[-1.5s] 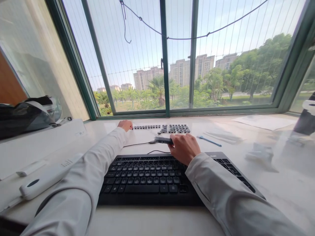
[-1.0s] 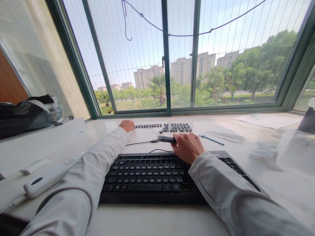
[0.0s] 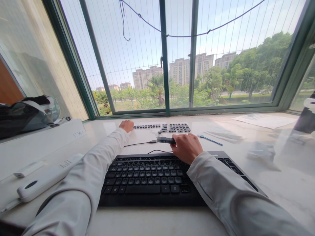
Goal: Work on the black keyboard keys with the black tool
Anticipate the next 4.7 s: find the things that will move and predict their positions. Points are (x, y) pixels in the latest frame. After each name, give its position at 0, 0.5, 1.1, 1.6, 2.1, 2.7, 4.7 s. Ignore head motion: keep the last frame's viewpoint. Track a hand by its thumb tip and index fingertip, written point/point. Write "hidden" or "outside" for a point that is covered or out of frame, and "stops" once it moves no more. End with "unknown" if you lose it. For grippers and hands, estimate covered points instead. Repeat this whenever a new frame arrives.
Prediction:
black keycap puller tool: (166, 140) (166, 138) (166, 134) (165, 137) (163, 136) (159, 140) (144, 125)
left hand: (133, 128)/(132, 128) (128, 127)/(129, 127) (124, 148)/(124, 149) (109, 160)/(117, 159) (115, 160)/(121, 161) (116, 160)/(120, 160) (105, 158)/(119, 166)
right hand: (173, 142)/(175, 143) (173, 141)/(175, 141) (171, 137)/(173, 136) (167, 142)/(170, 140) (163, 141)/(166, 137) (160, 146)/(164, 143) (124, 130)/(135, 133)

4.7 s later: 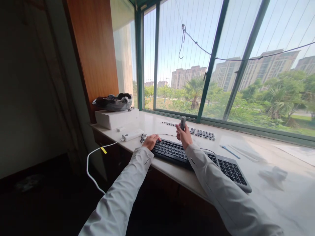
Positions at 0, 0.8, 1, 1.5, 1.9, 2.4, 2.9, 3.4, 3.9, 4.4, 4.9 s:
black keycap puller tool: (183, 125) (171, 130) (171, 130) (171, 129) (170, 129) (170, 128) (168, 128) (168, 128) (171, 129) (166, 128) (167, 128)
right hand: (174, 124)/(177, 127) (166, 126)/(168, 132) (166, 126)/(168, 132) unknown

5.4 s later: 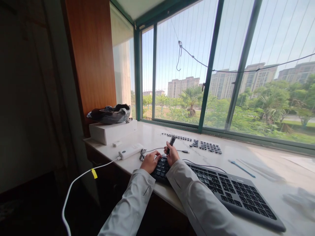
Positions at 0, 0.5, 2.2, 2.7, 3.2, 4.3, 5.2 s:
black keycap puller tool: (171, 143) (170, 143) (166, 143) (166, 142) (166, 143) (157, 148) (178, 139)
left hand: (160, 155)/(162, 157) (161, 156)/(162, 158) (160, 156)/(161, 158) (160, 156)/(162, 158) (160, 157)/(163, 158) (158, 160)/(159, 163) (156, 152)/(157, 152)
right hand: (165, 140)/(168, 145) (164, 141)/(166, 145) (161, 142)/(163, 145) (161, 142)/(163, 146) (160, 142)/(162, 149) (155, 148)/(156, 153) (173, 136)/(173, 142)

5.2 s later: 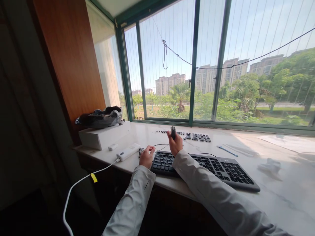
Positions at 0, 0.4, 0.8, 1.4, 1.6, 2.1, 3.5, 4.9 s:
black keycap puller tool: (173, 134) (190, 139) (196, 146) (192, 149) (192, 150) (191, 151) (193, 152) (193, 149)
small black keycap: (150, 151) (151, 152) (149, 151) (160, 140) (159, 134) (158, 131) (159, 131) (162, 131)
left hand: (154, 148)/(155, 149) (158, 150)/(157, 151) (156, 148)/(153, 147) (161, 142)/(161, 139) (160, 136)/(159, 134) (159, 133)/(158, 132) (160, 132)/(160, 132) (163, 136)/(161, 135)
right hand: (169, 132)/(169, 137) (193, 141)/(193, 141) (199, 148)/(200, 148) (197, 151)/(197, 151) (197, 152)/(197, 151) (197, 153)/(197, 152) (197, 153)/(198, 154) (198, 151)/(198, 151)

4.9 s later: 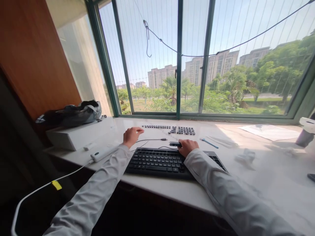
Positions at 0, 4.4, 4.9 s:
black keycap puller tool: (175, 144) hidden (144, 135)
left hand: (143, 131)/(142, 131) (134, 154)/(137, 152) (134, 154)/(137, 152)

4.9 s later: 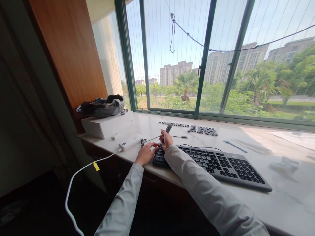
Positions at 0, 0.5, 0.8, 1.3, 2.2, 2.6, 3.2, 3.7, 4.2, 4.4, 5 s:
black keycap puller tool: (168, 130) (163, 130) (159, 132) (163, 130) (159, 132) (159, 132) (154, 135) (163, 131) (157, 132) (157, 129) (160, 130)
left hand: (158, 148)/(160, 145) (159, 148)/(160, 145) (159, 148)/(158, 146) (159, 148)/(158, 146) (157, 148)/(157, 146) (157, 149)/(157, 147) (155, 149)/(157, 148) (155, 143)/(155, 143) (153, 143)/(153, 143) stops
right hand: (161, 129)/(164, 133) (157, 130)/(159, 137) (154, 132)/(158, 139) (158, 130)/(159, 138) (155, 131)/(158, 140) (155, 131)/(158, 140) (152, 134)/(155, 142) (158, 130)/(159, 138) (153, 133)/(155, 136) (155, 133)/(156, 136) (156, 127)/(157, 134)

